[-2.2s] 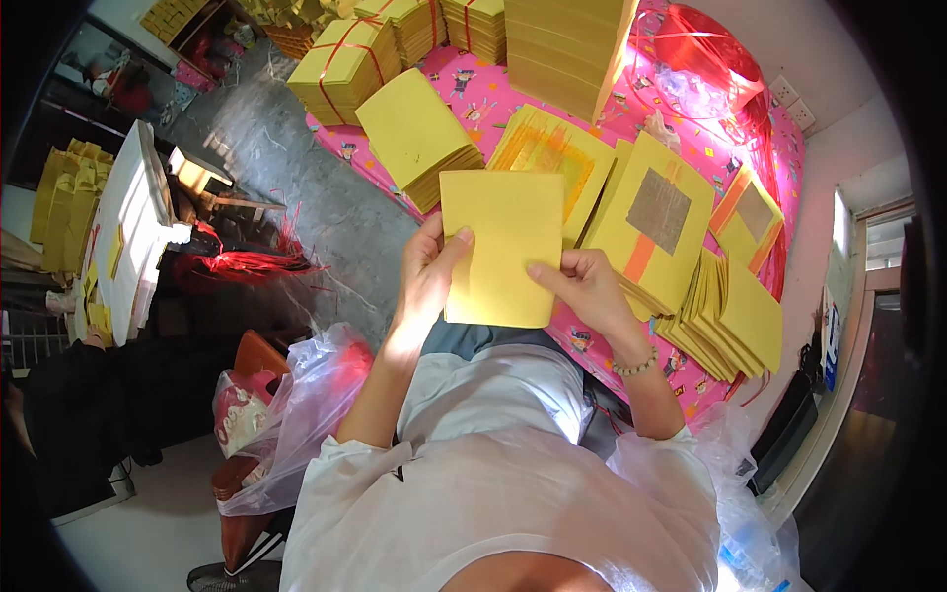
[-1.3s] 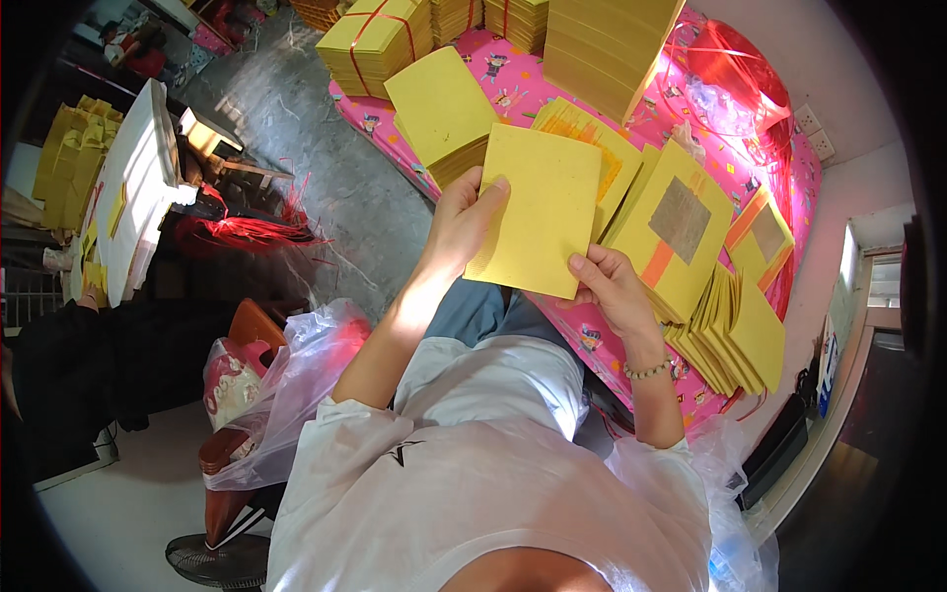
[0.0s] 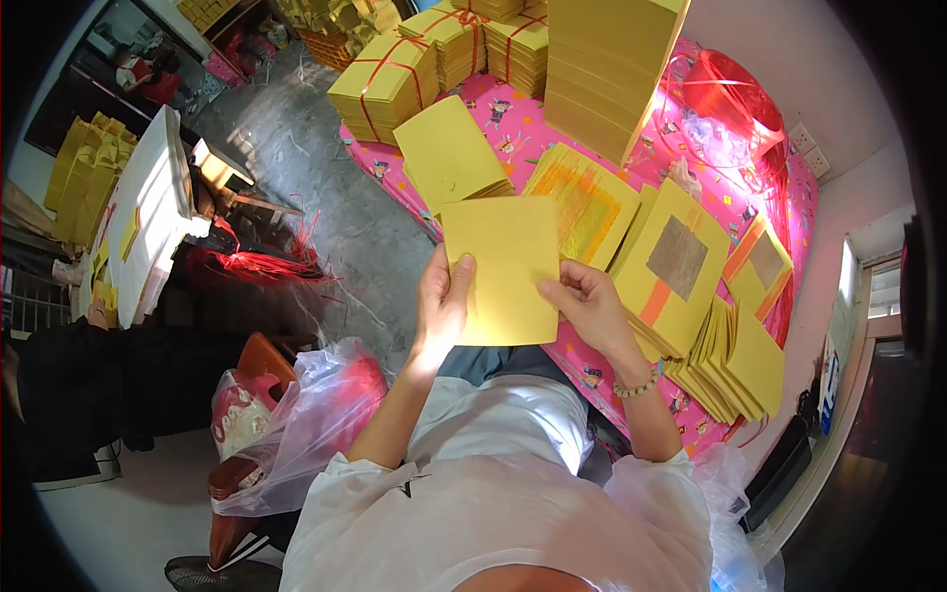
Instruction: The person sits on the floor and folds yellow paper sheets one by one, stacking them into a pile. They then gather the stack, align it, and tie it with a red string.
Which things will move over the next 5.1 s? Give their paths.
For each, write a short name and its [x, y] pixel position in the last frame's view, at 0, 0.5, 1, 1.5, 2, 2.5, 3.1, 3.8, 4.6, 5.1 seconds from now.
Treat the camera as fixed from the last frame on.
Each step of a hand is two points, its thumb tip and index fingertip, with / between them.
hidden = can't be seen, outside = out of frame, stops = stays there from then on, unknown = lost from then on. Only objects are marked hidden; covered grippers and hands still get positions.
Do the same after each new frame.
yellow paper sheet: [502, 269] [437, 154] [454, 158] stops
yellow paper sheet with gold foil: [582, 203] [582, 203] [582, 203] [582, 203] [572, 227] [579, 227] [585, 224] [583, 248] [594, 246] [588, 256]
left hand: [470, 257]/[479, 233] [406, 156]/[414, 150] [431, 156]/[413, 159] [403, 152]/[392, 152] [403, 183]/[406, 180] [512, 280]/[519, 253] [528, 280]/[535, 257] [518, 259]/[527, 238] [565, 260]/[558, 209] [555, 220]/[570, 214]
right hand: [544, 280]/[535, 283] [544, 264]/[544, 243] [557, 307]/[569, 272] [560, 304]/[572, 293] [568, 291]/[574, 294] [569, 289]/[574, 293] [571, 285]/[577, 285] [579, 266]/[634, 208] [582, 260]/[595, 223] [598, 251]/[591, 229]

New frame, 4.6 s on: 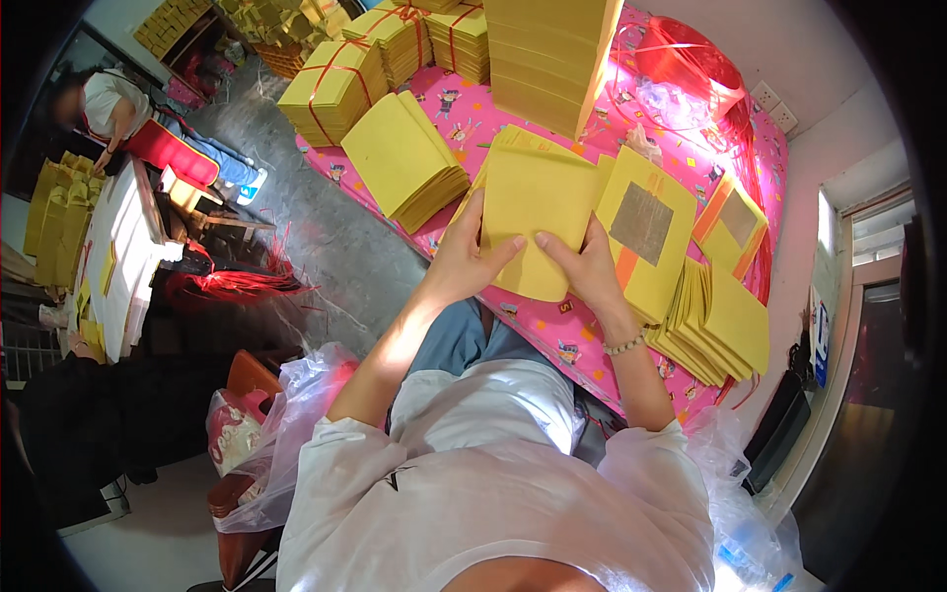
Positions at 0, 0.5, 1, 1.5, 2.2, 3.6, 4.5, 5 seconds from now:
yellow paper sheet with gold foil: [536, 216] [539, 225] [543, 224] [549, 228] [540, 236] [508, 269] [480, 269] [428, 246]
left hand: [521, 237]/[509, 188] [505, 199]/[522, 191] [512, 195]/[529, 194] [515, 215]/[522, 195] [509, 216]/[514, 206] [476, 251]/[483, 227] [450, 245]/[459, 229] [395, 238]/[402, 216]
right hand: [539, 236]/[549, 198] [553, 225]/[546, 205] [558, 223]/[552, 203] [547, 248]/[562, 207] [543, 248]/[548, 219] [552, 229]/[542, 235] [518, 269]/[509, 273] [478, 273]/[476, 279]

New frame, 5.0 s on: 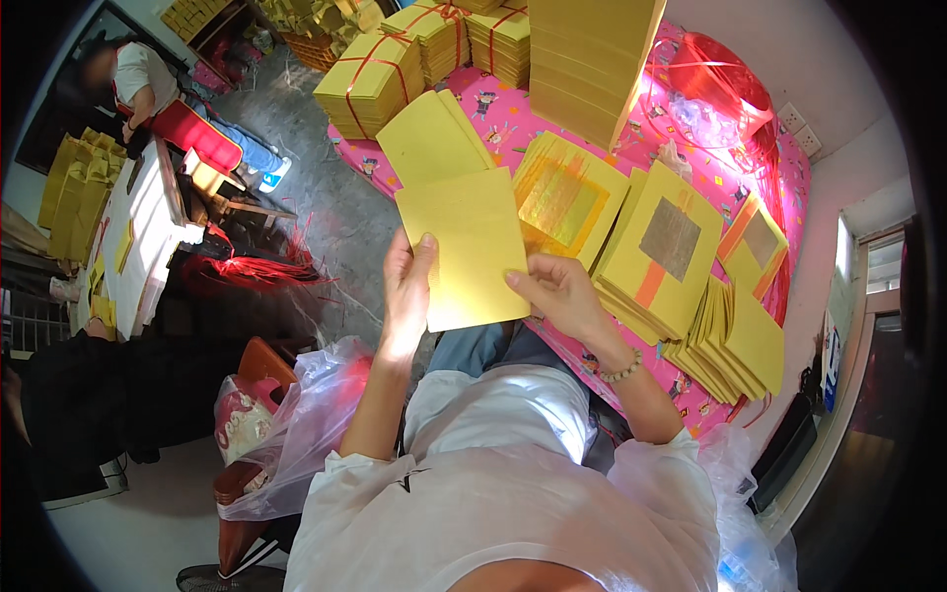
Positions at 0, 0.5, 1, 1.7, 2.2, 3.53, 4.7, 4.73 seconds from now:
yellow paper sheet with gold foil: [466, 247] [417, 156] [435, 150] stops
yellow paper sheet with gold foil: [564, 203] [564, 203] [564, 203] [564, 203] [564, 203] [579, 207] [576, 229] [575, 228]
left hand: [430, 236]/[438, 214] [388, 156]/[396, 148] [407, 149]/[415, 150] [407, 154]/[391, 155] [381, 158]/[382, 158] [519, 256]/[530, 239] [535, 237]/[536, 202] [535, 235]/[536, 202]
right hand: [511, 277]/[508, 283] [472, 161]/[486, 147] [467, 150]/[480, 131] [502, 182]/[515, 162] [550, 294]/[562, 270] [562, 269]/[570, 265] [549, 268]/[563, 217] [551, 265]/[565, 216]

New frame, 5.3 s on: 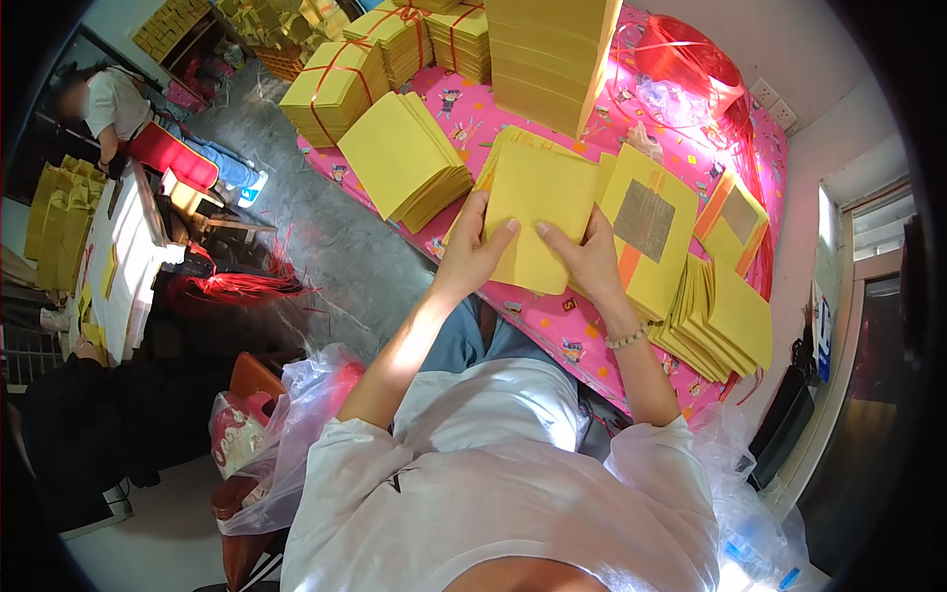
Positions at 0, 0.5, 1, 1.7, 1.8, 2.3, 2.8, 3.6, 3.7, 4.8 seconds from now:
yellow paper sheet with gold foil: [539, 215] [536, 220] [537, 218] [550, 226] [550, 225] [549, 226] [545, 226] [511, 221] [513, 222] [535, 232]
left hand: [514, 220]/[513, 198] [509, 199]/[516, 178] [511, 207]/[520, 173] [520, 221]/[522, 186] [521, 221]/[521, 185] [517, 217]/[519, 190] [515, 216]/[516, 189] [477, 210]/[481, 185] [480, 210]/[483, 184] [499, 225]/[498, 201]
right hand: [542, 225]/[551, 196] [552, 214]/[543, 201] [551, 222]/[543, 204] [551, 249]/[553, 212] [551, 249]/[554, 213] [550, 247]/[551, 216] [549, 240]/[552, 214] [530, 235]/[526, 215] [532, 235]/[528, 217] [558, 253]/[554, 229]

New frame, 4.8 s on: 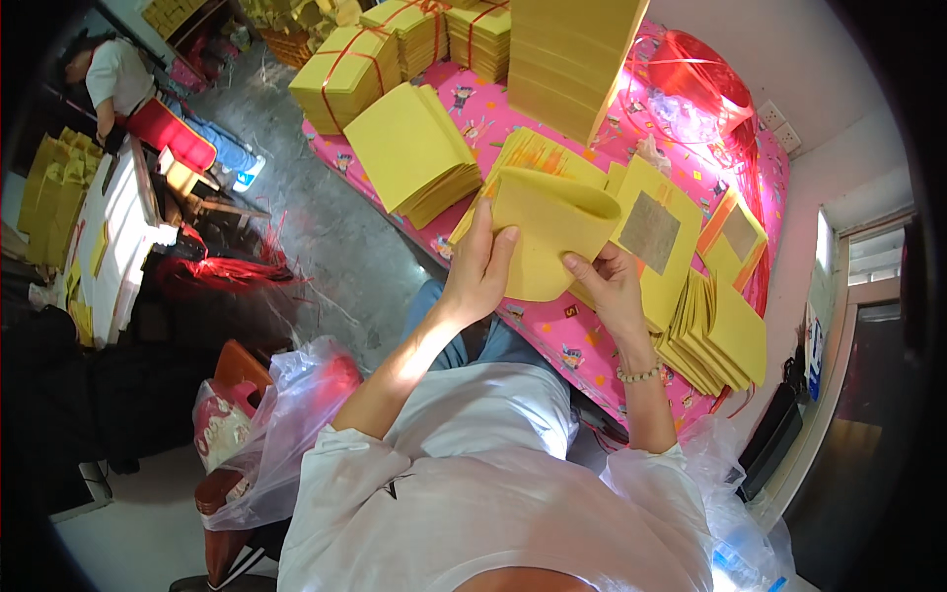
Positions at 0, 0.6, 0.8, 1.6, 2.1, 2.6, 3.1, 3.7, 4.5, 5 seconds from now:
yellow paper sheet with gold foil: [547, 237] [541, 258] [532, 277] [486, 264] [416, 220] [394, 136] [412, 142] [401, 134] stops
yellow paper sheet with gold foil: [533, 155] [533, 155] [533, 155] [533, 155] [533, 155] [533, 155] [533, 155] [533, 155] [543, 208] [544, 205]
left hand: [511, 227]/[511, 203] [517, 238]/[524, 200] [508, 256]/[517, 225] [462, 250]/[462, 217] [382, 216]/[380, 191] [363, 127]/[366, 121] [392, 139]/[372, 132] [371, 132]/[361, 124] [483, 271]/[483, 241] [484, 254]/[483, 241]
right hand: [567, 260]/[563, 235] [591, 231]/[583, 227] [590, 239]/[583, 243] [528, 297]/[522, 296] [474, 258]/[469, 268] [435, 138]/[456, 127] [448, 150]/[469, 142] [535, 227]/[543, 218] [542, 280]/[551, 279] [546, 270]/[556, 274]

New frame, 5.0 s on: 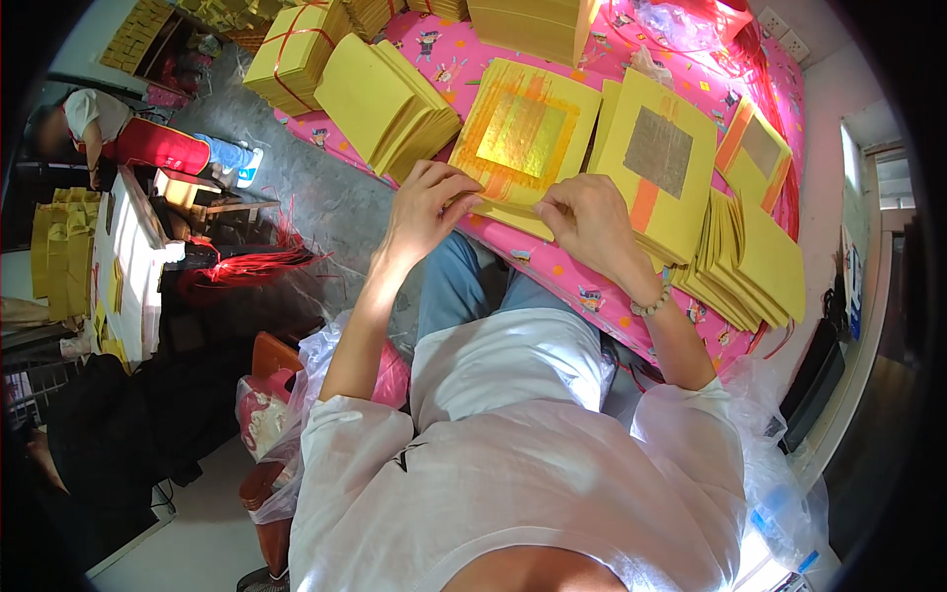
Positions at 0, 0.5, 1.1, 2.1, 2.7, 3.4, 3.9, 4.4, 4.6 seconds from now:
yellow paper sheet with gold foil: [525, 138] [522, 137] [526, 129] [533, 147] [529, 149] [538, 160] [558, 161] [557, 173] [556, 172]
left hand: [478, 201]/[473, 188] [477, 204]/[474, 189] [482, 184]/[498, 167] [498, 163]/[474, 125] [508, 157]/[504, 118] [523, 150]/[526, 118] [521, 173]/[513, 141] [524, 168]/[520, 139] [522, 166]/[519, 135]
right hand: [546, 208]/[559, 211] [548, 209]/[557, 215] [543, 197]/[554, 177] [530, 199]/[533, 144] [543, 179]/[548, 135] [560, 177]/[558, 143] [564, 202]/[575, 146] [570, 204]/[573, 159] [571, 195]/[568, 168]

